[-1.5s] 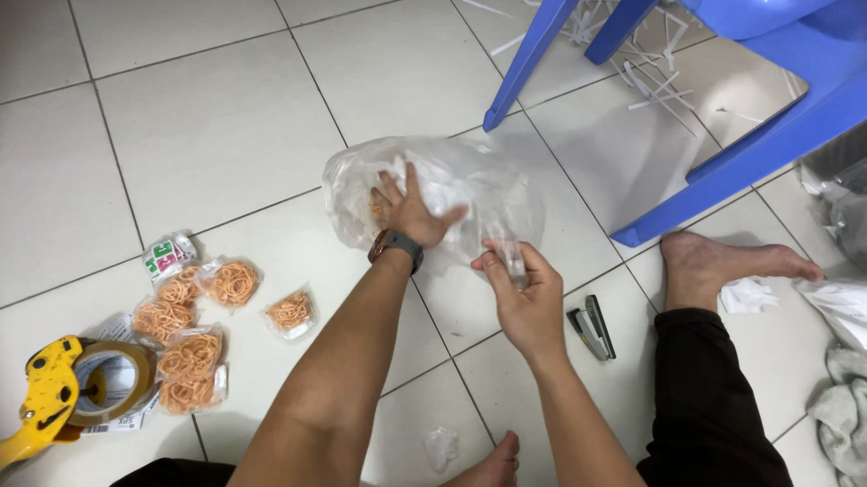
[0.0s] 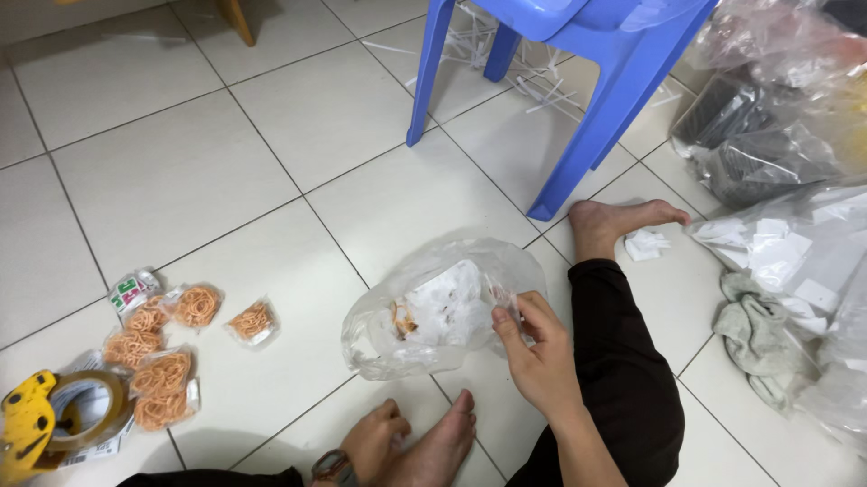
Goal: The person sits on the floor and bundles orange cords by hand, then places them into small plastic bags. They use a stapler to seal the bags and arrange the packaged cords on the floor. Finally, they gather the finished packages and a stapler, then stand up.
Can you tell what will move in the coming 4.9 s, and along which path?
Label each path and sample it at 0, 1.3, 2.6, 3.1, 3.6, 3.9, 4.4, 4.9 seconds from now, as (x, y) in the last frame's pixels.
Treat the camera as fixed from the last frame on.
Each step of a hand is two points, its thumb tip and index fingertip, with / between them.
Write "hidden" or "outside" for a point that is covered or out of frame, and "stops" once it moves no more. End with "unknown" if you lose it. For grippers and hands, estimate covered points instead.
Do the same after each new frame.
clear plastic bag with white scraps: (440, 308) (425, 415) (392, 391) (374, 386) (346, 54) (356, 18) outside outside
gray and black stapler: (522, 291) (522, 291) (522, 291) (522, 291) (516, 298) (477, 304) (379, 378) (355, 378)
brown packing tape roll: (87, 409) (87, 409) (87, 409) (87, 409) (93, 401) (96, 397) (102, 391) (13, 432)
yellow and black cutter tool: (24, 426) (24, 426) (24, 426) (24, 426) (24, 426) (24, 426) (39, 423) outside
left hand: (425, 432)/(430, 410) (393, 340)/(403, 326) (324, 375)/(323, 378) (327, 420)/(342, 377) (330, 82)/outside (230, 267)/(220, 244) (179, 390)/(41, 370) (69, 441)/(8, 468)
right hand: (494, 311)/(491, 311) (409, 376)/(410, 384) (380, 450)/(388, 444) (370, 427)/(367, 418) (499, 315)/(524, 291) (477, 302)/(469, 299) (392, 366)/(394, 356) (370, 366)/(375, 356)

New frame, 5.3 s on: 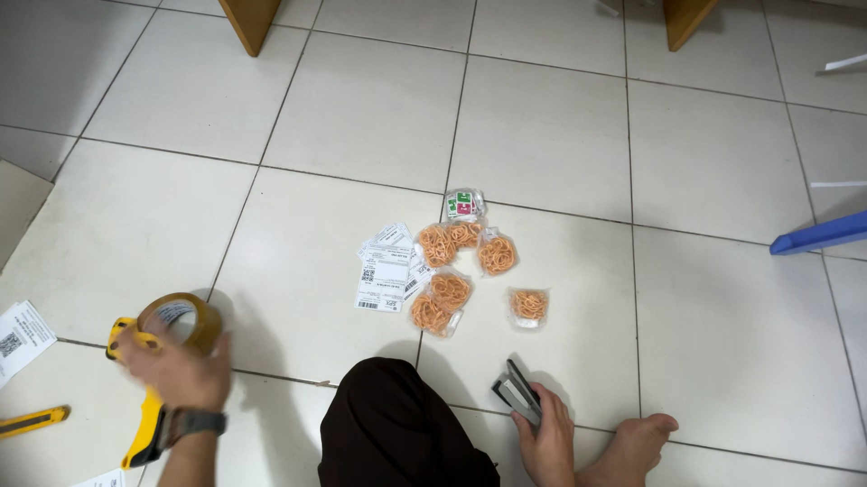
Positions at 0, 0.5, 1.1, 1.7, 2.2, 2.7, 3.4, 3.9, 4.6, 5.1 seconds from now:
gray and black stapler: (519, 392) (514, 388) (510, 362) (510, 362) (510, 362) (494, 362) (369, 3) outside outside outside
yellow and black cutter tool: (144, 386) (152, 363) (152, 363) (152, 363) (152, 363) hidden hidden hidden hidden hidden
stack of white shipping labels: (389, 268) (384, 289) (373, 295) (531, 402) (503, 355) (529, 319) (595, 159) (570, 126) (758, 98) (666, 70)
small packet of orange cords: (435, 245) (417, 248) (335, 222) (335, 222) (413, 235) (430, 233) stops
small packet of orange cords: (450, 289) (450, 289) (450, 289) (446, 294) (426, 245) (464, 249) stops
small packet of orange cords: (433, 314) (433, 314) (433, 314) (439, 315) (424, 265) (463, 283) stops
left hand: (230, 321)/(142, 295) (367, 317)/(398, 249) (368, 286)/(349, 273) (432, 334)/(458, 293) (431, 261)/(409, 211) (468, 390)/(482, 358) outside outside outside outside
right hand: (510, 405)/(532, 369) (505, 415)/(523, 388) (455, 402)/(464, 363) (550, 404)/(531, 395) (515, 361)/(496, 361) (547, 330)/(553, 306) (591, 183)/(567, 193) (575, 155)/(560, 166) (662, 138)/(648, 143) (648, 130)/(634, 130)

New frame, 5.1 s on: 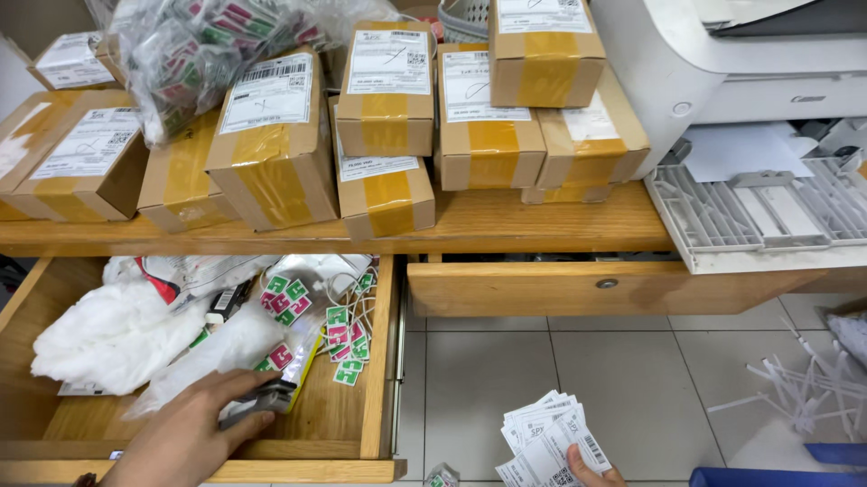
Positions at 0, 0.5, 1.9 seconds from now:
gray and black stapler: (257, 400) (285, 333) hidden
stack of white shipping labels: (553, 444) (547, 420) outside
left hand: (275, 410)/(272, 366) (278, 405)/(257, 382) outside
right hand: (564, 425)/(559, 400) (572, 423)/(556, 414) outside

